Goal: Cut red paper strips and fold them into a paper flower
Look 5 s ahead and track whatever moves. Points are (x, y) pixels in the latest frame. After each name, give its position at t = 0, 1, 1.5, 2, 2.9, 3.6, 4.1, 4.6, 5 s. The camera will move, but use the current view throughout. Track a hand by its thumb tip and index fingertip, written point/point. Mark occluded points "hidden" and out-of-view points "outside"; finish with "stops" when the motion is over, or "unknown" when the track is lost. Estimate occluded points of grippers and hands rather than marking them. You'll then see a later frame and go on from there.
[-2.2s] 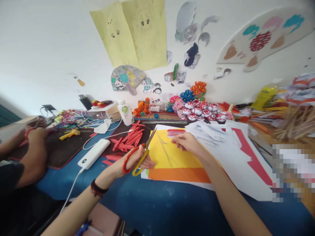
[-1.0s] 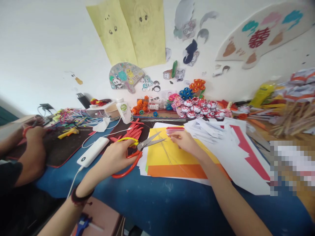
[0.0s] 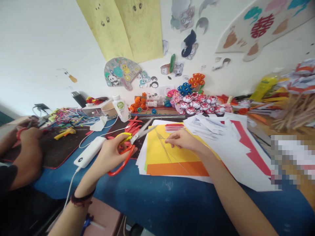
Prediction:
red and yellow handled scissors: (129, 144) (128, 143) (130, 153) (134, 152) (138, 148) (139, 146) (144, 141) (139, 142) (135, 142)
short thin silver wire: (163, 139) (165, 148) (167, 135) (162, 134) (161, 136) (161, 137) (163, 139) (165, 139) (166, 136)
left hand: (136, 148)/(133, 139) (136, 149)/(133, 139) (139, 155)/(136, 155) (144, 153)/(138, 157) (147, 148)/(143, 155) (149, 143)/(144, 154) (152, 144)/(145, 154) unknown
right hand: (165, 140)/(167, 145) (169, 153)/(172, 156) (168, 140)/(168, 138) (169, 138)/(164, 136) (167, 140)/(163, 139) (169, 143)/(163, 140) (169, 144)/(164, 144) (171, 144)/(165, 144) (171, 136)/(168, 140)

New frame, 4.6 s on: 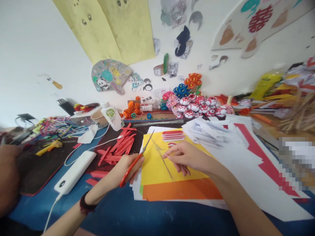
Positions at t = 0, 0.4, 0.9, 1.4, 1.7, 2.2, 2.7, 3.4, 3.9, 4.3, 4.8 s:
red and yellow handled scissors: (131, 159) (127, 159) (132, 172) (141, 169) (141, 169) (139, 163) (138, 166) (139, 166) (138, 162) stops
right hand: (170, 159)/(164, 158) (170, 150)/(166, 154) (169, 148)/(163, 151) (167, 154)/(163, 159) (166, 155)/(172, 165) (162, 152)/(160, 158) stops

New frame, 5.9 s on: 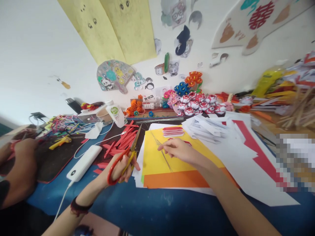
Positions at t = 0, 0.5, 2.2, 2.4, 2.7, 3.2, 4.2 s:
red and yellow handled scissors: (127, 156) (135, 162) (143, 159) (143, 159) (144, 159) (143, 158) (132, 156)
left hand: (128, 153)/(138, 167) (142, 166)/(141, 159) (153, 164)/(150, 171) (152, 160)/(151, 169) (153, 164)/(150, 171) (152, 161)/(146, 170) (140, 151)/(139, 162)
right hand: (164, 148)/(160, 152) (165, 144)/(160, 148) (158, 148)/(155, 154) (158, 148)/(154, 153) (158, 148)/(154, 153) (158, 148)/(155, 153) (162, 146)/(161, 152)

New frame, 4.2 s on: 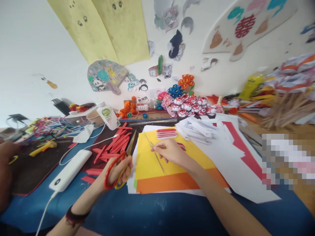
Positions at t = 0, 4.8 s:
right hand: (155, 149)/(155, 155) (225, 125)/(225, 120)

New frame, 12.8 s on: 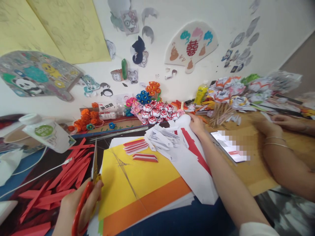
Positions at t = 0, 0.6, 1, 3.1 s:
right hand: (192, 121)/(188, 115) (183, 121)/(180, 120) (184, 121)/(181, 118) (187, 122)/(182, 118)

